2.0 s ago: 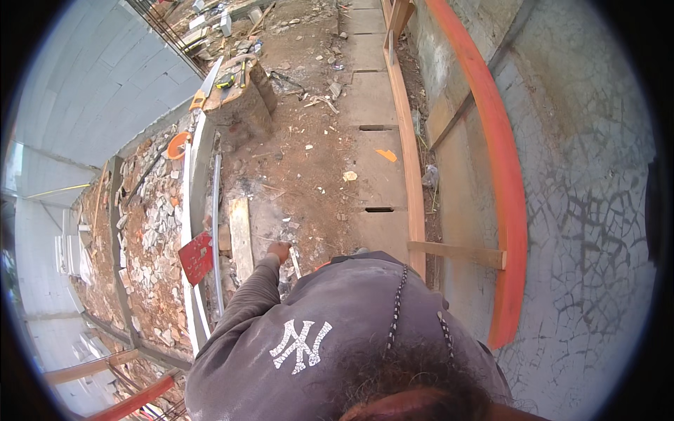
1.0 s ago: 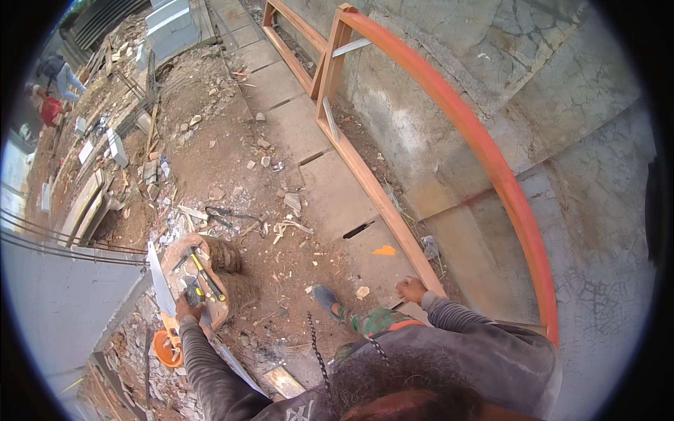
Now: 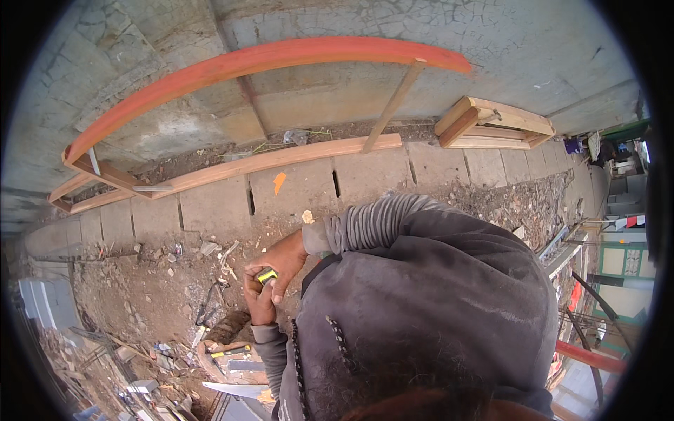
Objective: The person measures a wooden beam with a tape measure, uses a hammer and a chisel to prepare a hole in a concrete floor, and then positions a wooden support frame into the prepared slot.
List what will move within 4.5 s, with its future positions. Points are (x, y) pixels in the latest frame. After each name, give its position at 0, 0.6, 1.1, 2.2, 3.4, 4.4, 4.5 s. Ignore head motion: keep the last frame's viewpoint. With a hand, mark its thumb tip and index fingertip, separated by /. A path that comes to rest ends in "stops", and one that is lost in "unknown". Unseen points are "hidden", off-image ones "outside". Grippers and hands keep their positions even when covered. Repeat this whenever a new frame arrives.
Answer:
yellow and black tape measure: (266, 277) (412, 164) (485, 87) (465, 55) (428, 49) (425, 63) (415, 52)
left hand: (274, 281)/(263, 269) (236, 184)/(242, 182) (180, 157)/(182, 156) (160, 124)/(162, 126) (176, 109)/(176, 107) (191, 106)/(193, 108) (172, 118)/(174, 116)
right hand: (279, 303)/(256, 287) (367, 196)/(347, 172) (470, 119)/(455, 117) (460, 87)/(451, 86) (426, 77)/(416, 75) (426, 88)/(416, 83) (418, 85)/(407, 78)

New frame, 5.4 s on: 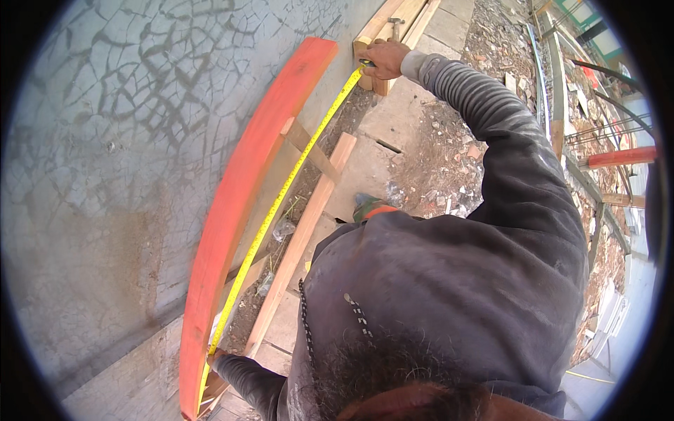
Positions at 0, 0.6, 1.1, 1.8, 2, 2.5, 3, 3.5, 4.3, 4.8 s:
yellow and black tape measure: (366, 65) (370, 35) (353, 38) (346, 36) (342, 43) (353, 39) (461, 68) (502, 45) (399, 29) outside
left hand: (206, 359)/(203, 353) (205, 361)/(205, 354) (207, 362)/(209, 353) (204, 358)/(205, 350) (206, 357)/(206, 350) (209, 356)/(208, 349) (247, 355)/(243, 348) (279, 345)/(275, 341) (257, 210)/(251, 210) (277, 247)/(269, 247)
right hand: (361, 72)/(357, 56) (364, 39)/(367, 31) (351, 41)/(354, 31) (342, 42)/(346, 33) unknown

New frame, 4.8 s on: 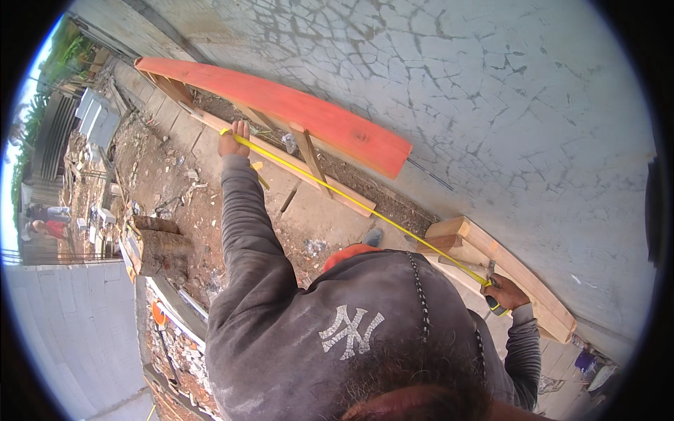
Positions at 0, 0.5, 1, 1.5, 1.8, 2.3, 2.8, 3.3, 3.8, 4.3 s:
yellow and black tape measure: (493, 298) (528, 319) (513, 316) (527, 310) (524, 288) (523, 281) (524, 278) (523, 279) (523, 278) (498, 323)
left hand: (230, 129)/(236, 123) (202, 151)/(209, 145) (348, 183)/(347, 176) (416, 183)/(417, 184) (398, 162)/(401, 162) (397, 159)/(402, 157) (398, 159)/(402, 156) (396, 159)/(400, 157) (396, 159)/(400, 157) (415, 186)/(419, 189)
right hand: (483, 292)/(490, 289) (513, 318)/(520, 304) (503, 318)/(508, 308) (527, 296)/(529, 302) (526, 274)/(529, 278) (523, 269)/(526, 275) (526, 267)/(529, 273) (524, 267)/(528, 272) (524, 266)/(528, 271) (491, 312)/(497, 312)

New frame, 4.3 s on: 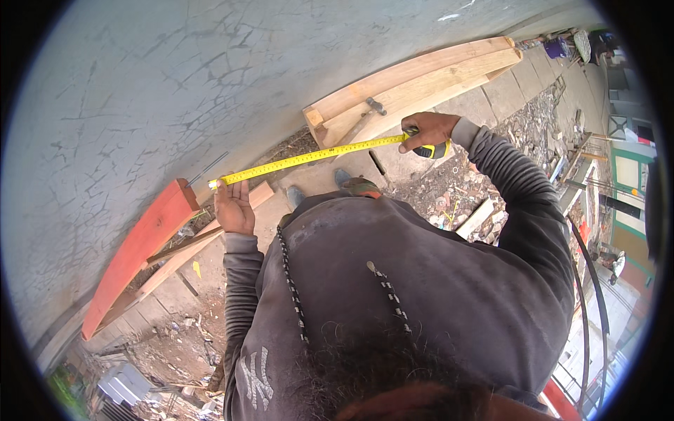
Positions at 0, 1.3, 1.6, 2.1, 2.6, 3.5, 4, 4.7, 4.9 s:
yellow and black tape measure: (425, 144) (400, 94) stops
wooden-handled hammer: (357, 126) (357, 126) (359, 128) (255, 163) (254, 173) (336, 141) (285, 150) (314, 125) (273, 159)
left hand: (218, 183)/(225, 176) (205, 180)/(200, 184) (216, 172)/(204, 180) stops
right hand: (402, 151)/(412, 139) (347, 129)/(366, 134) (355, 135)/(359, 140) (290, 190)/(293, 204) (277, 196)/(283, 214) (362, 150)/(341, 161) (298, 172)/(297, 192) (339, 144)/(337, 164) (285, 195)/(288, 203)

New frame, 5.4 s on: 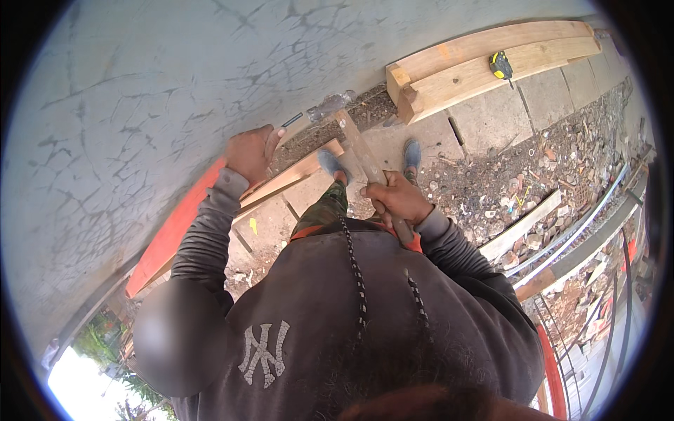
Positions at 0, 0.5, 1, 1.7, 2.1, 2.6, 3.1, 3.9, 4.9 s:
yellow and black tape measure: (500, 65) (500, 65) (500, 65) (500, 65) (500, 65) (500, 65) (500, 65) (500, 65) (403, 141)
wooden-handled hammer: (361, 156) (371, 151) (410, 132) (386, 141) (440, 126) (361, 157) (366, 159) (442, 108) (440, 106)
left hand: (285, 132)/(270, 142) (285, 142)/(269, 154) (282, 143)/(267, 155) (284, 138)/(269, 150) (284, 137)/(267, 151) (285, 139)/(269, 154) (282, 136)/(266, 148) (275, 142)/(256, 140) (332, 163)/(320, 157)
right hand: (365, 199)/(371, 206) (379, 186)/(382, 189) (403, 174)/(407, 178) (376, 189)/(380, 188) (399, 164)/(399, 165) (374, 193)/(377, 192) (375, 198)/(378, 195) (455, 95)/(466, 100) (401, 129)/(385, 125)

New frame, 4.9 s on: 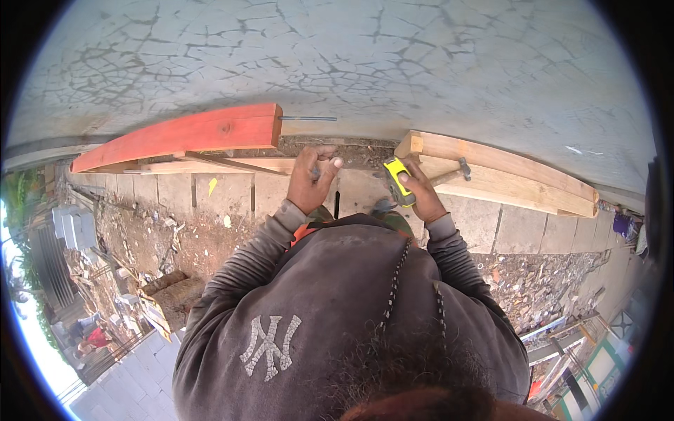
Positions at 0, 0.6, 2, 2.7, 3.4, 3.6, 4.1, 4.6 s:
yellow and black tape measure: (398, 182) (439, 163) (466, 143) (397, 195) (497, 184) (496, 182) hidden hidden
left hand: (338, 163)/(332, 153) (276, 126)/(273, 120) (281, 108)/(279, 107) (382, 197)/(383, 161) (261, 147)/(234, 125) (266, 141)/(240, 122) (100, 336)/(114, 334) (93, 357)/(92, 353)
right hand: (404, 172)/(392, 163) (434, 174)/(429, 141) (460, 150)/(461, 124) (386, 211)/(398, 187) (488, 173)/(507, 192) (493, 184)/(506, 201) (369, 204)/(376, 202) (296, 166)/(300, 166)

